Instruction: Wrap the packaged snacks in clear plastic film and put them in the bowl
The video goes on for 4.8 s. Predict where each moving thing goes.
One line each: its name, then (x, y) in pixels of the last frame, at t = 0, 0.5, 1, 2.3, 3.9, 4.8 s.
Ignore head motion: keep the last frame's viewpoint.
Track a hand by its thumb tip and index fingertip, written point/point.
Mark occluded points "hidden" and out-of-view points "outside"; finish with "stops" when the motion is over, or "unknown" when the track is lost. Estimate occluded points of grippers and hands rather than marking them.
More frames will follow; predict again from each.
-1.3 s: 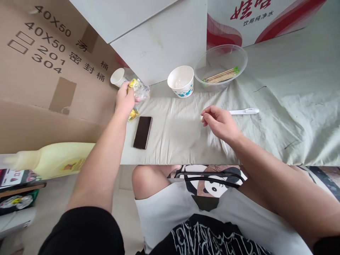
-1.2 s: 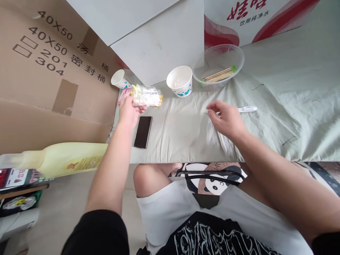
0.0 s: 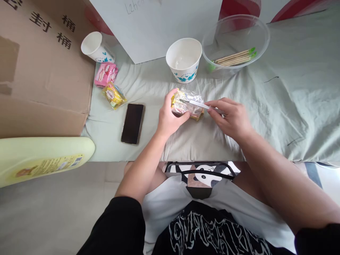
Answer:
bunch of gold snack bars: (188, 106) (182, 107) (202, 113) (201, 117) (267, 29) (224, 49)
clear plastic film: (189, 103) (180, 104) (186, 110) (191, 134) (185, 126) (173, 130)
white utility knife: (203, 106) (235, 99) (241, 100) stops
left hand: (192, 113)/(178, 91) (182, 107)/(169, 92) (179, 105)/(177, 104) (190, 137)/(190, 145) (170, 109)/(169, 113) (184, 131)/(181, 134)
right hand: (209, 109)/(204, 107) (238, 102)/(232, 99) (211, 116)/(203, 103) (213, 136)/(207, 138) (244, 44)/(246, 31) (196, 122)/(171, 110)

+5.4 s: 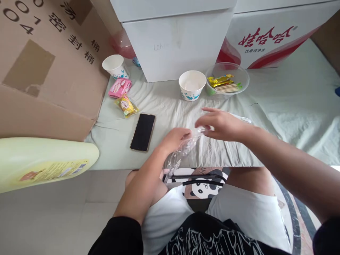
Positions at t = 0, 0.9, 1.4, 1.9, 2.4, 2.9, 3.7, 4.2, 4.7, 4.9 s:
clear plastic film: (184, 147) (214, 131) (217, 130) (208, 136) (207, 137) (209, 138) (204, 135) (212, 146) (211, 145) (218, 142)
left hand: (192, 138)/(188, 144) (196, 128)/(199, 122) (207, 117)/(206, 117) (180, 135)/(174, 134) (176, 136)/(174, 136) (184, 136)/(175, 129) (175, 136)/(179, 132) (212, 170)/(218, 162) (211, 160)/(208, 160) (212, 149)/(208, 152)
right hand: (205, 130)/(195, 130) (225, 156)/(224, 156) (226, 156)/(226, 157) (236, 144)/(239, 147) (238, 142)/(238, 145) (239, 141)/(239, 136) (234, 149)/(225, 145) (228, 172)/(218, 162) (220, 164)/(216, 153) (227, 155)/(225, 157)

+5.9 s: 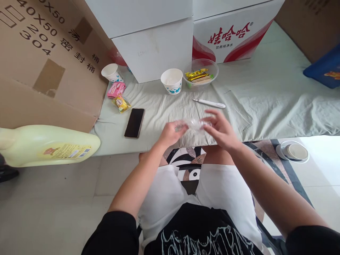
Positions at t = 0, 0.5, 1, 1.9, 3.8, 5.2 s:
clear plastic film: (195, 125) (189, 120) (189, 123) (185, 129) hidden hidden
bunch of yellow and blue snack packets: (122, 103) (122, 103) (122, 103) (122, 103) (122, 103) (183, 118)
clear plastic film: (122, 104) (122, 104) (122, 104) (122, 104) hidden (184, 119)
left hand: (190, 128)/(189, 127) (183, 120)/(181, 120) (177, 119)/(174, 121) (170, 122)/(175, 118) unknown
right hand: (203, 126)/(202, 115) (192, 120)/(195, 123) (198, 115)/(203, 120) (187, 126)/(189, 128) (200, 128)/(198, 130) (196, 128)/(198, 120)

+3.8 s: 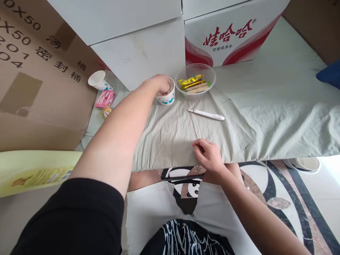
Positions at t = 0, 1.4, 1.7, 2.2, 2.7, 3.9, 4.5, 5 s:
white utility knife: (207, 115) (207, 115) (207, 115) (207, 115) (207, 115) (216, 143) (227, 133) (227, 133)
bunch of yellow and blue snack packets: (106, 111) (174, 137) (179, 136) (181, 137) (181, 137) (176, 129) (179, 138) (184, 142)
clear plastic film: hidden (172, 140) (178, 137) (180, 137) (180, 137) (176, 129) (172, 137) (196, 142)
right hand: (196, 147)/(193, 149) (190, 148)/(194, 136) (191, 146)/(191, 140) (192, 146)/(192, 139) (195, 150)/(188, 146) (226, 142)/(222, 141) (192, 142)/(185, 130) (213, 141)/(206, 129)

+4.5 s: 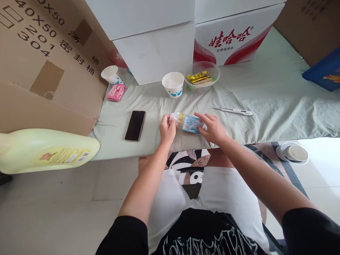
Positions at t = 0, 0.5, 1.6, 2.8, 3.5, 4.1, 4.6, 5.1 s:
bunch of yellow and blue snack packets: (189, 123) (194, 124) (192, 130) (232, 78) (198, 77) stops
clear plastic film: (183, 120) (207, 120) (191, 121) (185, 109) (180, 104) (191, 129) (190, 125) (179, 134)
left hand: (173, 118)/(172, 121) (181, 121)/(181, 121) (175, 130)/(177, 127) (164, 115)/(164, 116) (171, 120)/(170, 123) (185, 145)/(179, 143) (184, 141)/(185, 128) (174, 154)/(175, 158)
right hand: (199, 126)/(193, 116) (218, 124)/(212, 114) (198, 129)/(191, 122) (221, 85)/(231, 72) (199, 116)/(195, 102) (206, 132)/(206, 137) (200, 145)/(204, 148) (204, 137)/(188, 130)

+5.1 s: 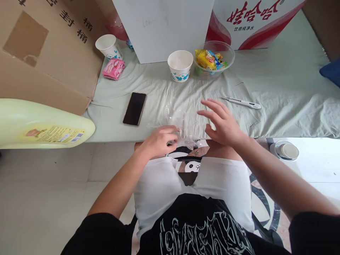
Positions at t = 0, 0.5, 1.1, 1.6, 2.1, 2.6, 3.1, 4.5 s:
clear plastic film: (182, 122) (200, 125) (199, 117) (196, 105) (190, 112) (189, 114) (199, 118) (186, 112)
left hand: (175, 142)/(175, 146) (181, 124)/(173, 127) (174, 126)/(166, 130) (172, 125)/(166, 125) (168, 123)/(167, 124) (166, 126)/(163, 130) (173, 117)/(169, 120) (166, 105)/(162, 104)
right hand: (209, 127)/(193, 118) (216, 112)/(215, 116) (216, 132)/(221, 138) (222, 126)/(224, 128) (213, 129)/(209, 123) (217, 117)/(217, 119) (234, 119)/(236, 123) (206, 136)/(202, 127)

